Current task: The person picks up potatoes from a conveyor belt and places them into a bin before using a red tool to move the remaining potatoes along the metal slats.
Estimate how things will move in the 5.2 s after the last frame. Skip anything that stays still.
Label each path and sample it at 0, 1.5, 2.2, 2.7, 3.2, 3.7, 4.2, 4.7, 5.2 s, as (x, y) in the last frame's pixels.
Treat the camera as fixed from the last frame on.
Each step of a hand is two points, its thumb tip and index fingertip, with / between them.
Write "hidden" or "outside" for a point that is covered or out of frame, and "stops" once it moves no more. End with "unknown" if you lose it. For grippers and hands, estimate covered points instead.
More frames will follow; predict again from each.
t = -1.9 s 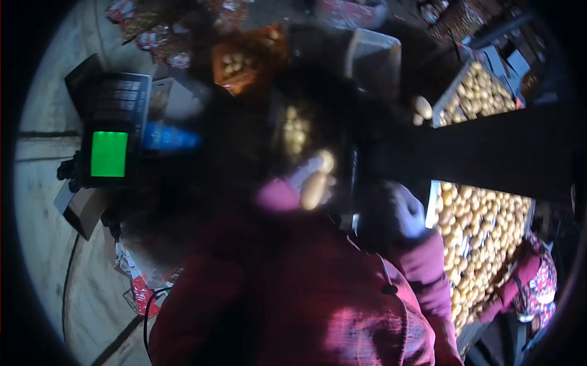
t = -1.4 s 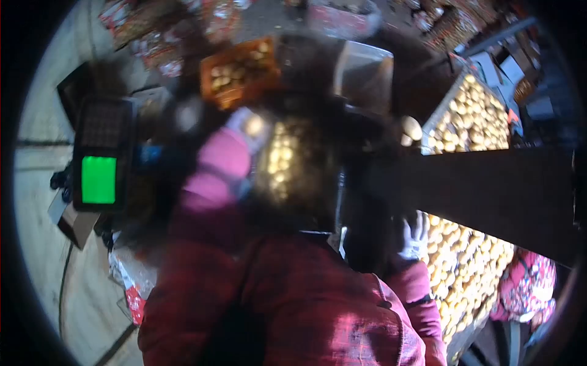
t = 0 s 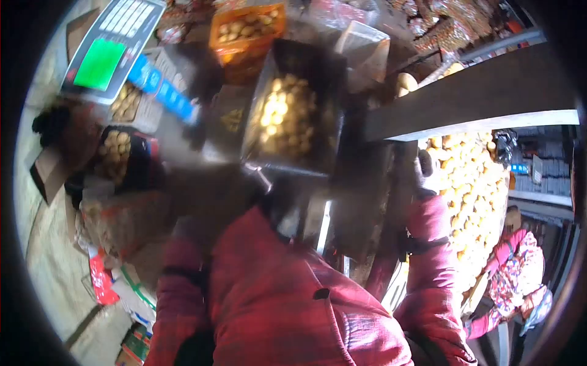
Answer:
handful of potatoes: hidden hidden hidden hidden hidden (433, 235) (438, 228) (447, 220) (415, 178)
left hand: (183, 209)/(184, 211) (361, 119)/(367, 113) (418, 246)/(433, 242) (431, 227)/(444, 216) (447, 235)/(437, 235) (444, 221)/(441, 226) (454, 218)/(443, 230) (462, 215)/(451, 223) (427, 150)/(427, 166)
right hand: (413, 189)/(421, 176) (395, 158)/(403, 144) (444, 278)/(452, 278) (441, 260)/(450, 255) (441, 245)/(450, 239) (444, 240)/(453, 231) (455, 263)/(456, 262) (464, 255)/(465, 252) (441, 269)/(444, 264)

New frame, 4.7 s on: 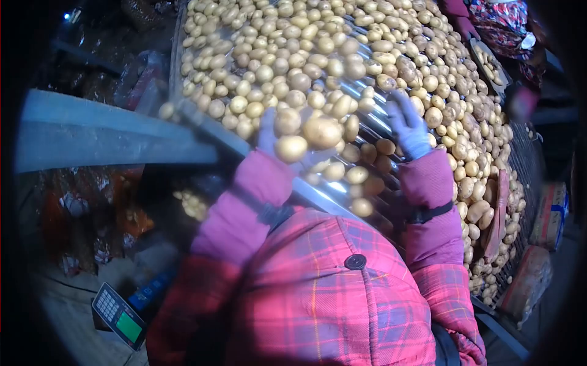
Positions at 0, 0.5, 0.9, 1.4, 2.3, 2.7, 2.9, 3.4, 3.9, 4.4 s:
handful of potatoes: (303, 135) (227, 174) hidden hidden hidden hidden hidden hidden hidden hidden
round yellow potato: hidden hidden hidden hidden (334, 157) (330, 161) (329, 162) (230, 214) (160, 186) hidden
left hand: (298, 115)/(324, 115) (195, 161)/(224, 147) (168, 211)/(173, 205) (289, 147)/(315, 145) (338, 141)/(346, 138) (337, 143)/(345, 133) (333, 136)/(347, 132) (220, 193)/(234, 185) (141, 177)/(151, 169) (188, 210)/(193, 199)
right hand: (391, 106)/(395, 94) (406, 130)/(406, 118) (403, 153)/(401, 138) (380, 127)/(389, 107) (418, 96)/(414, 88) (378, 104)/(381, 88) (369, 115)/(367, 100) (388, 121)/(394, 103) (388, 120)/(394, 103) (378, 148)/(389, 125)

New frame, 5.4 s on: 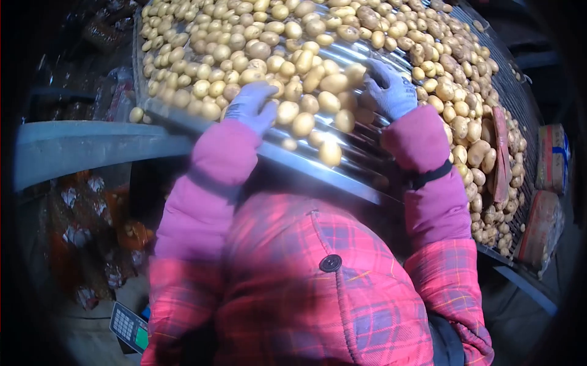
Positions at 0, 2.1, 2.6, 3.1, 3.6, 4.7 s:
handful of potatoes: hidden hidden hidden hidden (302, 60) (306, 72)
left hand: (271, 103)/(274, 88) (191, 193)/(189, 179) (213, 128)/(214, 111) (315, 78)/(323, 84) (316, 66)/(312, 49) (304, 52)/(316, 51)
right hand: (357, 85)/(356, 71) (401, 137)/(402, 116) (330, 109)/(333, 96) (361, 24)/(358, 7) (385, 12)/(390, 5) (367, 17)/(370, 13)

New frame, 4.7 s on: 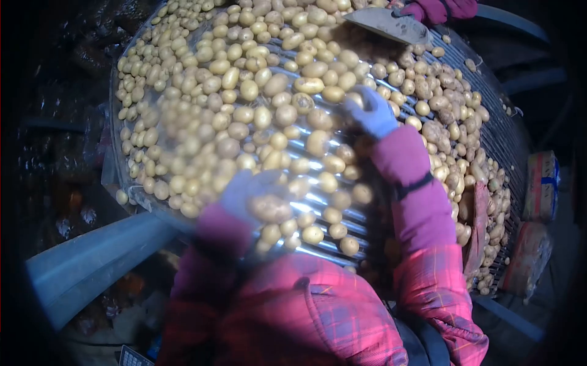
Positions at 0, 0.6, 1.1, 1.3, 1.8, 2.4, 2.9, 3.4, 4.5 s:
handful of potatoes: (270, 208) (261, 193) (247, 190) (242, 198) (184, 290) (133, 284) (134, 290) (132, 270) hidden
left hand: (266, 185)/(281, 176) (270, 174)/(289, 167) (247, 180)/(257, 150) (215, 184)/(252, 163) (158, 288)/(175, 268) (124, 286)/(126, 277) (127, 299)/(121, 279) (121, 275)/(121, 262) (147, 264)/(153, 266)
right hand: (344, 103)/(349, 89) (338, 68)/(346, 55) (274, 183)/(267, 149) (290, 197)/(285, 165) (259, 254)/(252, 230) (266, 248)/(258, 233) (266, 246)/(258, 231) (264, 248)/(259, 233) (265, 257)/(255, 246)

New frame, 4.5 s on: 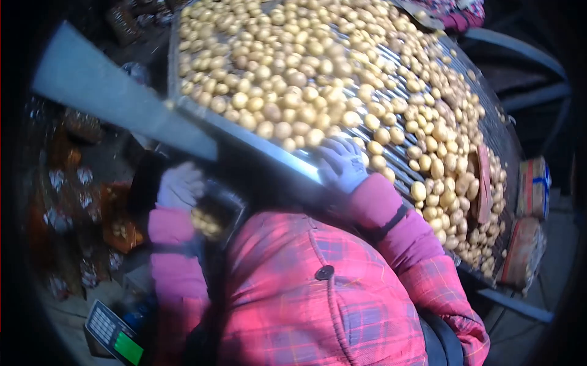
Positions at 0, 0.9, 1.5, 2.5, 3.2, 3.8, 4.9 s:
left hand: (181, 167)/(186, 172) (335, 159)/(351, 127) (302, 109)/(314, 82) (295, 103)/(293, 84) (285, 129)/(283, 102) stops
right hand: (324, 166)/(319, 151) (375, 165)/(379, 141) (325, 99)/(336, 85) (352, 52)/(359, 40) (415, 115)/(421, 106) (414, 112)/(419, 103) (368, 145)/(375, 126)

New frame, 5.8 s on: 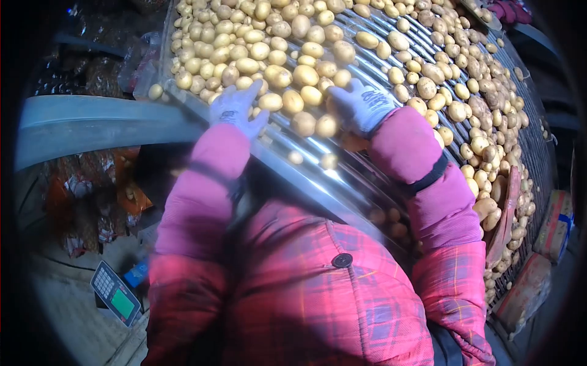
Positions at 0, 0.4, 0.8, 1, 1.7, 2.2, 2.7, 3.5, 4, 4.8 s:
handful of potatoes: hidden hidden hidden (286, 62) (309, 135) (284, 145) (196, 210) (157, 200) hidden hidden
left hand: (264, 112)/(260, 84) (276, 87)/(278, 67) (286, 67)/(282, 58) (273, 54)/(288, 59) (276, 111)/(320, 100) (264, 131)/(297, 101) (168, 207)/(190, 181) (141, 197)/(148, 193) (170, 160)/(173, 166) (307, 38)/(314, 21)
right hand: (343, 113)/(334, 96) (334, 110)/(342, 94) (459, 116)/(450, 109) (441, 123)/(435, 117) (348, 115)/(349, 88) (325, 90)/(322, 68) (275, 139)/(269, 112) (276, 179)/(264, 143) (275, 180)/(270, 144) (430, 110)/(443, 96)

